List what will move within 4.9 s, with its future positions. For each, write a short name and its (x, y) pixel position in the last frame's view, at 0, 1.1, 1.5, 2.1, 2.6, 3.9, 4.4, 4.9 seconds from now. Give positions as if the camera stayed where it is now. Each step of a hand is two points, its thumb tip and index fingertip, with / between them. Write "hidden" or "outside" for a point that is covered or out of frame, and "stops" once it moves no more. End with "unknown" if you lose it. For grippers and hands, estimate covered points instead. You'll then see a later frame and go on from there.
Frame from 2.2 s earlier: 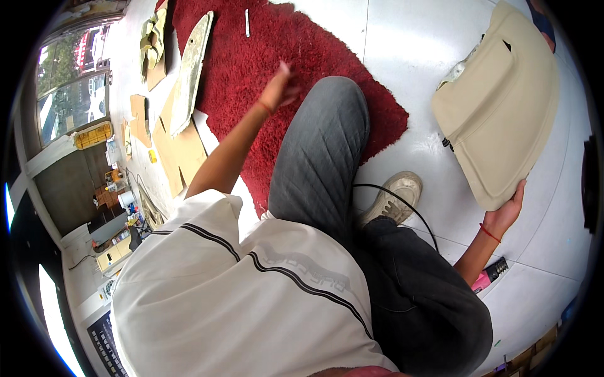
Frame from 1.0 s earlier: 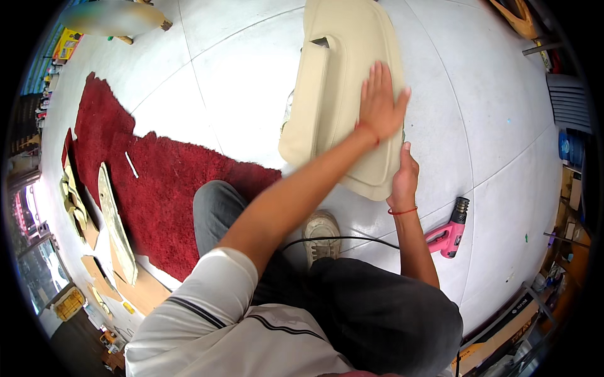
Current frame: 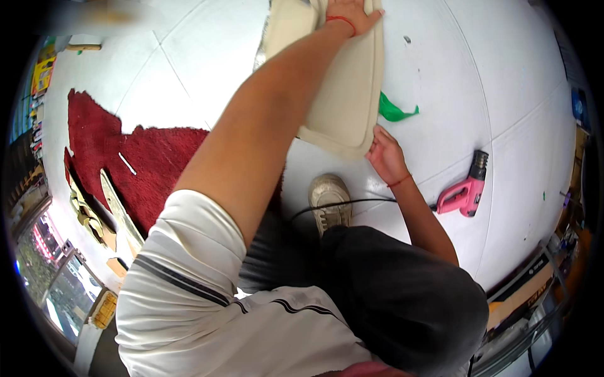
beige car door trim panel: (340, 71) (320, 78) (318, 88) (318, 88) (317, 91) (321, 90) (323, 102) (300, 99)
green plastic scrap: (393, 110) (388, 113) (446, 113) (386, 157) stops
left hand: (379, 13)/outside (336, 160)/(321, 124) (339, 160)/(324, 123) (342, 152)/(332, 118) (344, 150)/(340, 119) (353, 156)/(356, 143) (360, 159)/(357, 149) (346, 165)/(337, 157)
right hand: (378, 129)/(364, 125) (382, 106)/(370, 112) (443, 93)/(420, 88) (380, 124)/(369, 117) (362, 135)/(359, 134) (379, 129)/(364, 125) (374, 147)/(364, 132) (360, 149)/(343, 129)

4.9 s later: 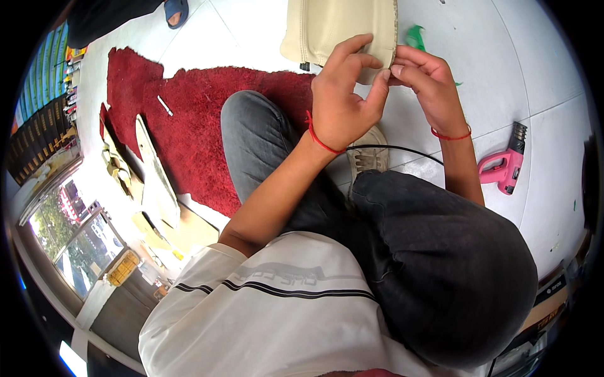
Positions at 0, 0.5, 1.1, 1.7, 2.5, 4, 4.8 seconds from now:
beige car door trim panel: (342, 19) (339, 18) (339, 20) (343, 21) (349, 20) (370, 20) (371, 37)
left hand: (385, 77)/(376, 65) (373, 73)/(372, 71) (367, 70)/(369, 68) (368, 69)/(365, 68) (400, 89)/(380, 37) (412, 72)/(406, 45) (413, 86)/(410, 61)
right hand: (398, 66)/(382, 51) (389, 72)/(376, 55) (390, 72)/(378, 53) (394, 74)/(379, 55) (395, 63)/(399, 81) (431, 62)/(420, 55) (423, 77)/(416, 73)

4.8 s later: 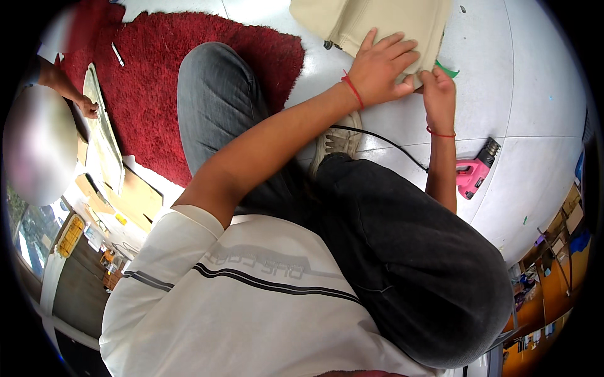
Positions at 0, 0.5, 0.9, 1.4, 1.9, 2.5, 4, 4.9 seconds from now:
beige car door trim panel: (379, 15) (376, 23) (379, 25) (379, 26) (376, 26) outside outside outside
left hand: (408, 78)/(415, 53) (386, 88)/(413, 61) (385, 89)/(412, 64) (387, 89)/(413, 65) (393, 89)/(411, 67) (408, 90)/(413, 60) (408, 30)/(419, 6) (407, 46)/(403, 24)
right hand: (419, 72)/(413, 65) (401, 79)/(403, 63) (403, 80)/(407, 66) (399, 82)/(404, 68) (411, 80)/(404, 74) (417, 81)/(405, 79) (401, 73)/(380, 67) (415, 41)/(405, 33)

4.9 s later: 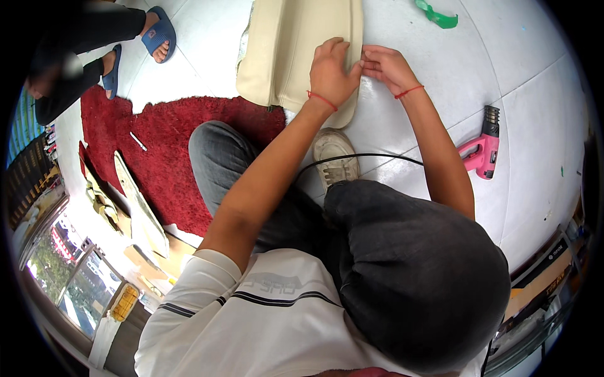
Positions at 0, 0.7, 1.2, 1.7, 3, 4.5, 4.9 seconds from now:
beige car door trim panel: (302, 40) (279, 64) (277, 72) (279, 72) (285, 74) (298, 14) (306, 14)
left hand: (360, 63)/(347, 44) (312, 28)/(296, 29) (313, 27)/(295, 29) (309, 25)/(296, 32) (315, 25)/(312, 32) outside outside
right hand: (368, 53)/(359, 50) (325, 53)/(307, 36) (322, 54)/(303, 37) (321, 53)/(304, 37) (326, 48)/(316, 40) outside outside

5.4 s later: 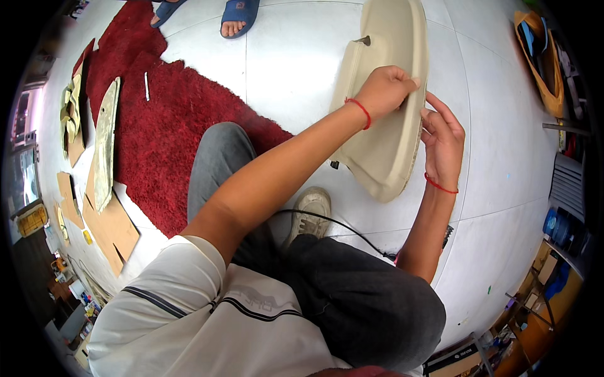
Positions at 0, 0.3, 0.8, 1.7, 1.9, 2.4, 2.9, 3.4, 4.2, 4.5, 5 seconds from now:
beige car door trim panel: (385, 113) (383, 97) (369, 126) (380, 129) (382, 131) (446, 135) (453, 149) (461, 146) (393, 119) (373, 115) (368, 112)
left hand: (422, 82)/(410, 91) (411, 151)/(392, 127) (306, 124)/(297, 121) (328, 123)/(333, 133) (338, 115)/(350, 128) (448, 114)/(451, 128) (449, 131)/(458, 134) (461, 141)/(468, 144) (359, 158)/(371, 154) (355, 207)/(356, 209) (358, 245)/(365, 247)
right hand: (429, 109)/(423, 96) (429, 109)/(421, 116) (408, 142)/(404, 135) (382, 212)/(385, 208) (356, 193)/(369, 187) (450, 176)/(462, 172) (474, 171)/(466, 162) (488, 175)/(481, 165) (371, 207)/(367, 194) (411, 196)/(394, 183) (411, 189)/(400, 176)

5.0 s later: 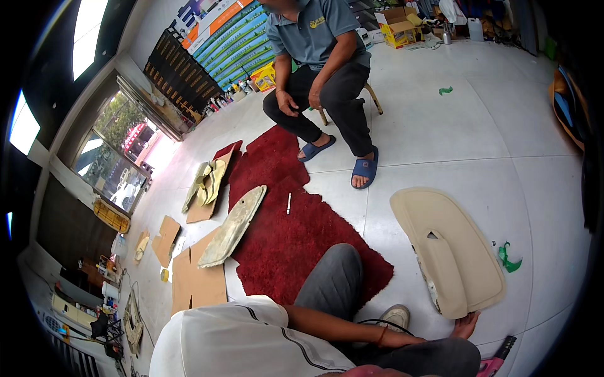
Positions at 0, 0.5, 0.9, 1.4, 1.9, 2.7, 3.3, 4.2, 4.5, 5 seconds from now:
beige car door trim panel: (448, 253) (452, 252) (451, 248) (443, 252) (445, 250) (485, 226) (502, 237) (478, 192) (477, 210) (473, 227)
pink heat gun: (493, 364) (493, 364) (493, 364) (493, 364) (493, 364) (493, 364) (493, 364) (490, 367) (508, 374) (523, 341)
left hand: (423, 343)/(428, 352) (409, 287)/(410, 272) (293, 205)/(285, 199) (405, 297)/(412, 291) (429, 259)/(436, 234) (471, 202)/(477, 204) (489, 254)/(503, 209) (481, 211)/(501, 163) (469, 232)/(496, 182) (462, 245)/(493, 199)
right hand: (480, 313)/(472, 306) (490, 308)/(485, 303) (486, 312)/(474, 309) (477, 314)/(465, 312) (478, 307)/(462, 300) (487, 267)/(490, 231) (520, 261)/(524, 226) (478, 365)/(475, 364) (500, 365)/(497, 364) (494, 357)/(512, 346)

